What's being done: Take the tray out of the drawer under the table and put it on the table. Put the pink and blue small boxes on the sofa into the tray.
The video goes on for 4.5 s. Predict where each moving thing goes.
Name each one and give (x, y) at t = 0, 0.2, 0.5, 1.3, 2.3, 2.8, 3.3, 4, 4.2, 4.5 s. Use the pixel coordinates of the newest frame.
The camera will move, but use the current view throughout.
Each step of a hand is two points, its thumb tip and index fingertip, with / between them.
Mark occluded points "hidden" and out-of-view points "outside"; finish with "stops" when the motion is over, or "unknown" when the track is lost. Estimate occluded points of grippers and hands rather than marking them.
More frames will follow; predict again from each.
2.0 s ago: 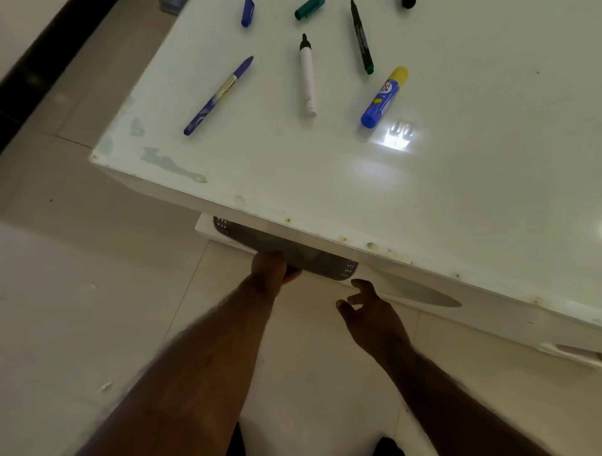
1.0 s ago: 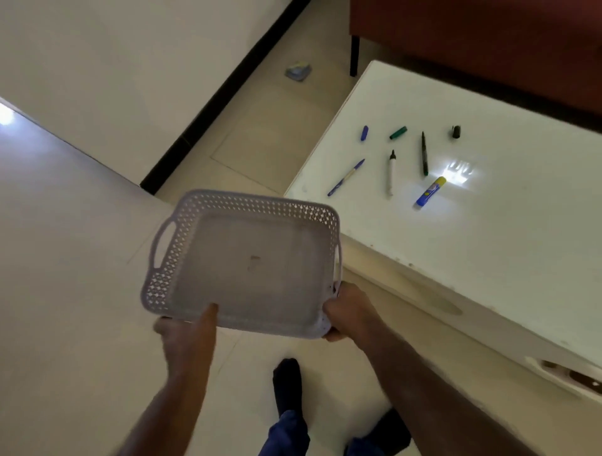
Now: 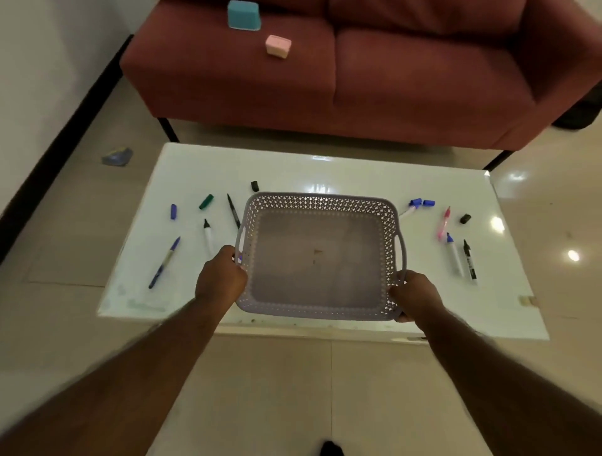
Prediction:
gray perforated plastic tray: (319, 256) (324, 260) (324, 266) (328, 264) (336, 263) stops
left hand: (237, 266)/(237, 258) (251, 263)/(248, 257) (253, 266)/(252, 259) (263, 275)/(253, 260) outside unknown
right hand: (394, 292)/(388, 284) (400, 298)/(392, 290) (400, 300)/(393, 292) (401, 298)/(405, 287) (321, 18)/outside unknown

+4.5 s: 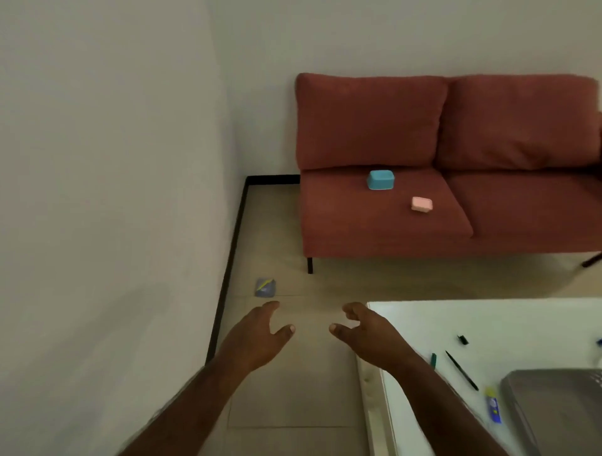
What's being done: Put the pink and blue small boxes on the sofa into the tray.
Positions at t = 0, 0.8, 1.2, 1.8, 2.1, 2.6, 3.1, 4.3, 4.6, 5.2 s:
small pink box: (421, 204) (421, 204) (421, 204) (421, 204) (421, 204) (422, 203) (429, 192) (556, 340) (570, 390) (525, 394)
left hand: (293, 325)/(278, 300) (329, 187)/(321, 175) (353, 161)/(352, 140) (387, 154)/(385, 145) (402, 163)/(398, 157) (417, 205)/(415, 196) (420, 195)/(428, 189) (522, 277)/(532, 269) (547, 323)/(561, 314) (532, 346)/(545, 337)
right hand: (328, 324)/(342, 304) (357, 189)/(371, 185) (375, 164)/(398, 160) (405, 168)/(415, 172) (416, 173)/(424, 179) (420, 202)/(428, 206) (430, 192)/(433, 196) (565, 351)/(563, 354) (576, 403)/(572, 407) (532, 412)/(535, 414)

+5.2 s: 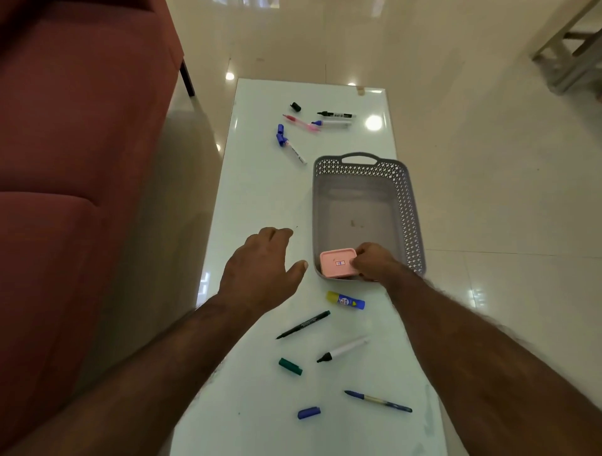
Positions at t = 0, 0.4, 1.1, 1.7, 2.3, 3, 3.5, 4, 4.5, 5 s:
small blue box with pale lid: outside outside outside outside outside outside outside outside outside (232, 220)
left hand: (304, 256)/(289, 225) (298, 258)/(283, 227) (211, 282)/(193, 252) outside outside outside outside outside outside (132, 293)/(128, 306)
right hand: (356, 263)/(355, 259) (340, 270)/(348, 255) (250, 258)/(260, 253) outside outside outside outside outside outside (236, 212)/(248, 205)

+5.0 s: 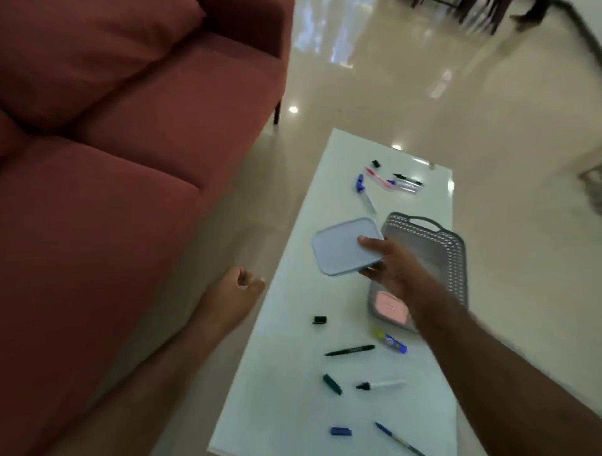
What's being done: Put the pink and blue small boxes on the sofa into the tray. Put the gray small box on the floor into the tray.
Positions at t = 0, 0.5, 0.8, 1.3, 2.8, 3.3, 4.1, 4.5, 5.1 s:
small blue box with pale lid: (347, 246) (417, 263) (413, 268) (397, 273) stops
left hand: (266, 278)/(251, 287) (348, 291)/(335, 280) (357, 291)/(345, 281) (370, 275)/(354, 252) (355, 278)/(337, 250) (243, 292)/(218, 266) outside outside outside
right hand: (356, 242)/(359, 238) (428, 251)/(435, 254) (421, 246)/(422, 250) (403, 256)/(402, 256) (395, 266)/(413, 260) (283, 263)/(293, 250) outside outside outside

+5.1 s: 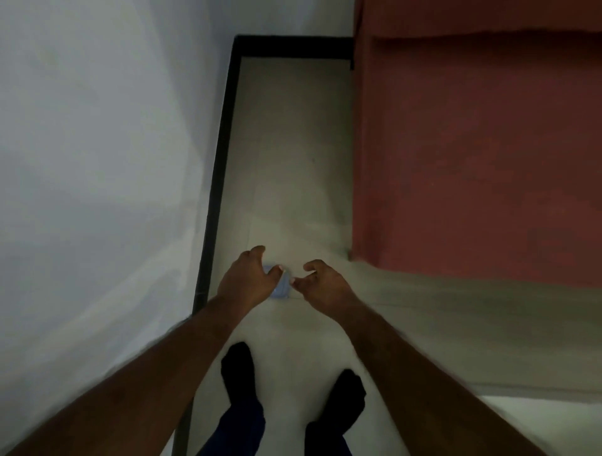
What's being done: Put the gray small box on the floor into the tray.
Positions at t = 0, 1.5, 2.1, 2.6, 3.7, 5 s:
small square box with gray lid: (279, 284) (272, 276) (254, 200) outside hidden hidden
left hand: (280, 265)/(260, 245) (267, 276)/(252, 264) (230, 172)/(229, 193) unknown
right hand: (290, 280)/(302, 270) (274, 282)/(285, 279) (258, 211)/(275, 205) (446, 9)/outside unknown

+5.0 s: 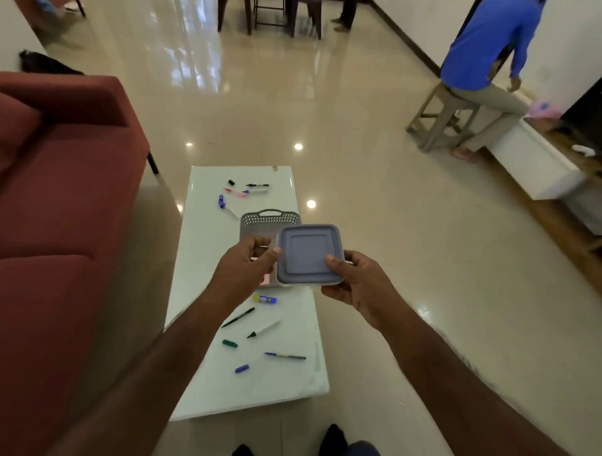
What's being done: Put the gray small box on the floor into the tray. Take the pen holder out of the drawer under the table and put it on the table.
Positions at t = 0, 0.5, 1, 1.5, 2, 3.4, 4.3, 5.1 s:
small square box with gray lid: (309, 255) (347, 214) (349, 193) (303, 190) (278, 203) (257, 228) (261, 222) (261, 222)
left hand: (275, 247)/(271, 240) (315, 212)/(308, 211) (322, 198)/(315, 199) (282, 195)/(259, 197) (261, 184)/(241, 188) (253, 211)/(235, 213) (278, 167)/(258, 168) (295, 147)/(280, 148)
right hand: (329, 257)/(327, 256) (366, 210)/(361, 210) (368, 186)/(360, 189) (314, 181)/(310, 185) (282, 192)/(280, 195) (265, 225)/(263, 222) (288, 148)/(283, 143) (312, 166)/(311, 169)

